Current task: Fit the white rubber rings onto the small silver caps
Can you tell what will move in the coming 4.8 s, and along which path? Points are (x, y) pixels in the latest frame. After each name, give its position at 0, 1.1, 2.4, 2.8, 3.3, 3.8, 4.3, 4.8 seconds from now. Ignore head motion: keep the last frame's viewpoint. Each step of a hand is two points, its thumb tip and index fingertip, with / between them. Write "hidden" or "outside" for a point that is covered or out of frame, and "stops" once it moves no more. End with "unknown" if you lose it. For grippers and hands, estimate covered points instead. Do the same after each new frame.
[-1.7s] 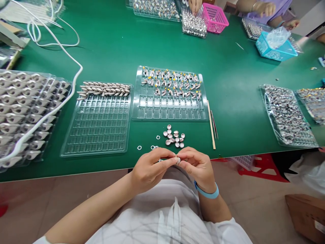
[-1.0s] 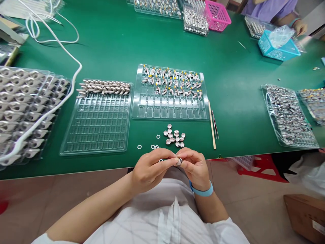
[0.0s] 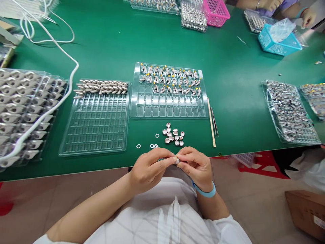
silver earbud-shaped piece with round cap: (177, 161) (177, 160) (175, 156) (175, 156) (176, 154) (175, 156) stops
left hand: (165, 161)/(178, 161) (168, 162)/(178, 160) (167, 158)/(178, 154) (168, 159)/(179, 153) (169, 159)/(180, 153) (169, 161)/(180, 157) (166, 162)/(177, 158) (166, 159)/(177, 155)
right hand: (179, 165)/(179, 158) (178, 164)/(178, 157) (177, 161)/(176, 156) (176, 161)/(172, 155) (179, 161)/(174, 152) (177, 162)/(174, 157) (177, 163)/(172, 160) (175, 160)/(169, 158)

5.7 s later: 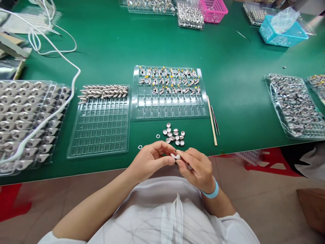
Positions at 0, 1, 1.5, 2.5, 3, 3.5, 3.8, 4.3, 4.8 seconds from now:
silver earbud-shaped piece with round cap: (176, 157) (175, 162) (173, 165) (176, 164) (176, 164) (176, 163) (174, 163) (176, 155) (181, 153)
left hand: (175, 159)/(175, 154) (176, 162)/(176, 161) (176, 164)/(173, 168) (176, 161)/(170, 168) (176, 160)/(169, 168) (177, 159)/(171, 170) (176, 158)/(171, 169) (179, 153)/(176, 163) (174, 159)/(184, 154)
right hand: (180, 162)/(176, 153) (178, 167)/(174, 153) (178, 168)/(170, 158) (178, 169)/(172, 158) (178, 168)/(172, 157) (179, 168)/(174, 156) (177, 168)/(173, 156) (180, 161)/(175, 150) (182, 159)/(177, 153)

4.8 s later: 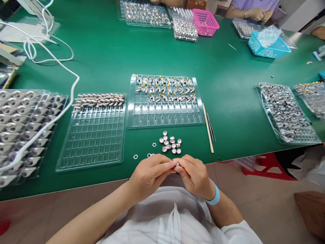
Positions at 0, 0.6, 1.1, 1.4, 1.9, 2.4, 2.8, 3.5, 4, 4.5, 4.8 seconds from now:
silver earbud-shaped piece with round cap: (177, 164) (175, 165) (173, 163) (172, 161) (139, 147) (73, 105) (82, 110) (79, 109) stops
left hand: (171, 169)/(180, 164) (166, 170)/(175, 165) (164, 166)/(174, 164) (164, 164)/(172, 161) (138, 145)/(141, 145) (77, 105)/(78, 106) (83, 111)/(82, 113) (115, 125)/(112, 123) (163, 132)/(164, 133) (165, 133)/(165, 135) (157, 126)/(160, 122)
right hand: (178, 169)/(173, 163) (176, 171)/(171, 165) (175, 168)/(170, 160) (174, 166)/(169, 158) (191, 158)/(186, 148) (187, 152)/(184, 144) (186, 154)/(183, 146) (190, 151)/(185, 145) (186, 148)/(181, 144) (200, 114)/(197, 105) (198, 106)/(196, 98)

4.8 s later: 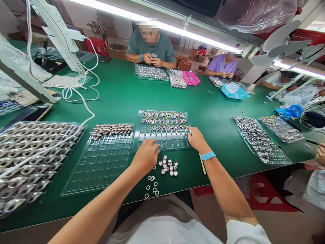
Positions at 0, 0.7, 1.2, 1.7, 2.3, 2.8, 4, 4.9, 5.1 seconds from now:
silver earbud-shaped shell with yellow tab: (181, 129) (180, 128) (185, 133) (176, 177) (170, 184) (175, 171) (176, 175) (176, 181) (175, 181)
left hand: (157, 150)/(160, 147) (158, 152)/(161, 149) (158, 151)/(161, 148) (171, 179)/(175, 176) (170, 182)/(171, 179) (171, 179)/(172, 171) (170, 177)/(173, 177) (169, 181)/(173, 179) (168, 182)/(173, 180)
right hand: (189, 134)/(187, 127) (182, 130)/(182, 128) (190, 134)/(185, 134) (185, 184)/(182, 179) (179, 192)/(175, 178) (178, 180)/(175, 172) (176, 174)/(175, 180) (174, 176)/(175, 184) (174, 177)/(175, 185)

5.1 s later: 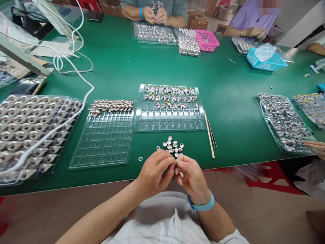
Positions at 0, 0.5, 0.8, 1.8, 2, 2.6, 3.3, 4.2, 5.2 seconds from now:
silver earbud-shaped shell with yellow tab: (179, 169) (177, 172) (187, 169) (188, 165) (181, 161) (174, 166) (175, 162) stops
small round silver cap: (165, 144) (165, 144) (165, 144) (170, 148) (176, 156) (171, 157) (173, 160) stops
left hand: (171, 166)/(177, 165) (167, 163)/(172, 165) (149, 152)/(153, 155) (168, 151)/(171, 150) (176, 158)/(178, 160) (173, 162)/(176, 152) (173, 165)/(180, 158) (172, 164)/(179, 160) (173, 162)/(175, 158)
right hand: (178, 162)/(179, 169) (175, 167)/(178, 173) (187, 165)/(187, 170) (191, 160)/(188, 165) (184, 165)/(182, 167) (176, 172)/(173, 170) (178, 162)/(179, 165) (176, 162)/(179, 165) (176, 163)/(176, 159)

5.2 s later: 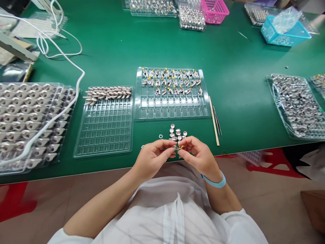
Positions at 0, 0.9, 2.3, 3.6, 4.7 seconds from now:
left hand: (177, 150)/(178, 146) (176, 154)/(178, 152) (176, 149)/(179, 147) (176, 155)/(184, 153) (178, 149)/(179, 144)
right hand: (180, 151)/(180, 147) (179, 152)/(179, 146) (184, 151)/(183, 148) (181, 155)/(184, 151) (187, 156)/(186, 154)

